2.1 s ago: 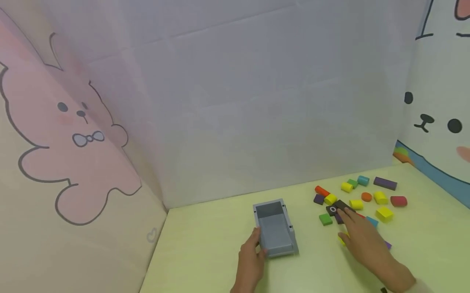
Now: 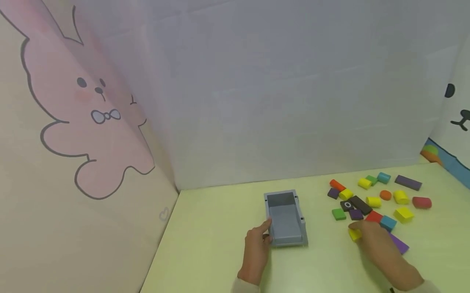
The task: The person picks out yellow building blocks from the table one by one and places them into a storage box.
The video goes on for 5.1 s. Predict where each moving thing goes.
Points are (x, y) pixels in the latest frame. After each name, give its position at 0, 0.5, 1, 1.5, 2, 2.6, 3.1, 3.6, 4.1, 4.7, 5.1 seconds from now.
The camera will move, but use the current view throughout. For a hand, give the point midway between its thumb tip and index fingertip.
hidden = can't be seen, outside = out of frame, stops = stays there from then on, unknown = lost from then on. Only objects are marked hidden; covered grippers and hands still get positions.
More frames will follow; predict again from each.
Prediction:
yellow cylinder block: (355, 234) (343, 226) (334, 220) (326, 215) (314, 212) (297, 214) (287, 218) (281, 223) (280, 226) stops
right hand: (354, 233) (340, 227) (331, 222) (322, 218) (310, 215) (295, 216) (284, 221) (279, 225) stops

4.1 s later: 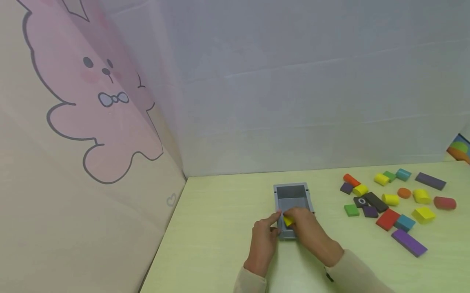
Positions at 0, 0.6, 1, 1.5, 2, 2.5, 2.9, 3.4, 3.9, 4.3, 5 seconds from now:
right hand: (287, 221) (286, 220) (286, 221) (284, 219) (284, 219) (287, 217) (291, 210) (309, 196) (331, 190) (345, 185) (356, 186)

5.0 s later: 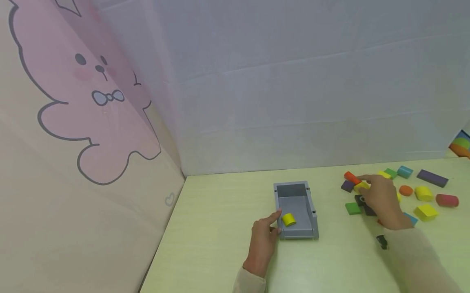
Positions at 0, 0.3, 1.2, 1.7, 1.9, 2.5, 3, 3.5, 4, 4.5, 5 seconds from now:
yellow cylinder block: (361, 187) (361, 187) (361, 188) (356, 186) (350, 185) (334, 185) (323, 187) (314, 190) (304, 195) (298, 207) (296, 215)
right hand: (358, 184) (357, 186) (360, 188) (355, 185) (349, 184) (333, 186) (322, 189) (313, 192) (304, 198) (296, 211) (295, 217)

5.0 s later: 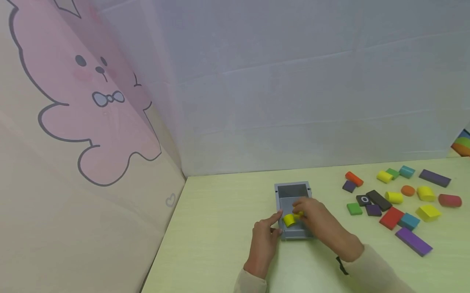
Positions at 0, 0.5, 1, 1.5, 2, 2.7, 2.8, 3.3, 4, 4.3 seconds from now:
right hand: (296, 218) (294, 219) (293, 222) (293, 223) (292, 222) (294, 221) (294, 220) (299, 211) (326, 193) (342, 187)

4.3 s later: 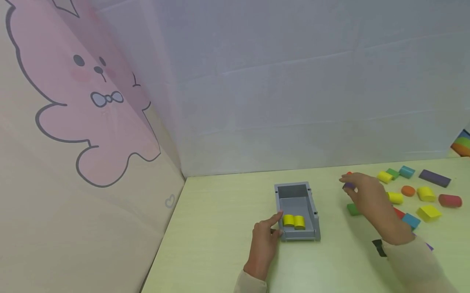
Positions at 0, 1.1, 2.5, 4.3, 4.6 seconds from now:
right hand: (342, 188) (372, 179) (383, 175) unknown

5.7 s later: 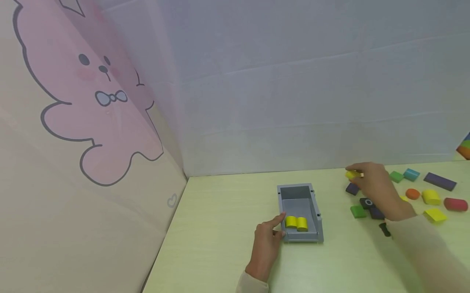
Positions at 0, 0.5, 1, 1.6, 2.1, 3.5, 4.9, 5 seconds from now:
yellow cylinder block: (352, 175) (332, 179) (318, 185) (300, 197) (295, 206) (290, 212) stops
right hand: (350, 175) (329, 181) (314, 188) (296, 200) (291, 208) (286, 215) stops

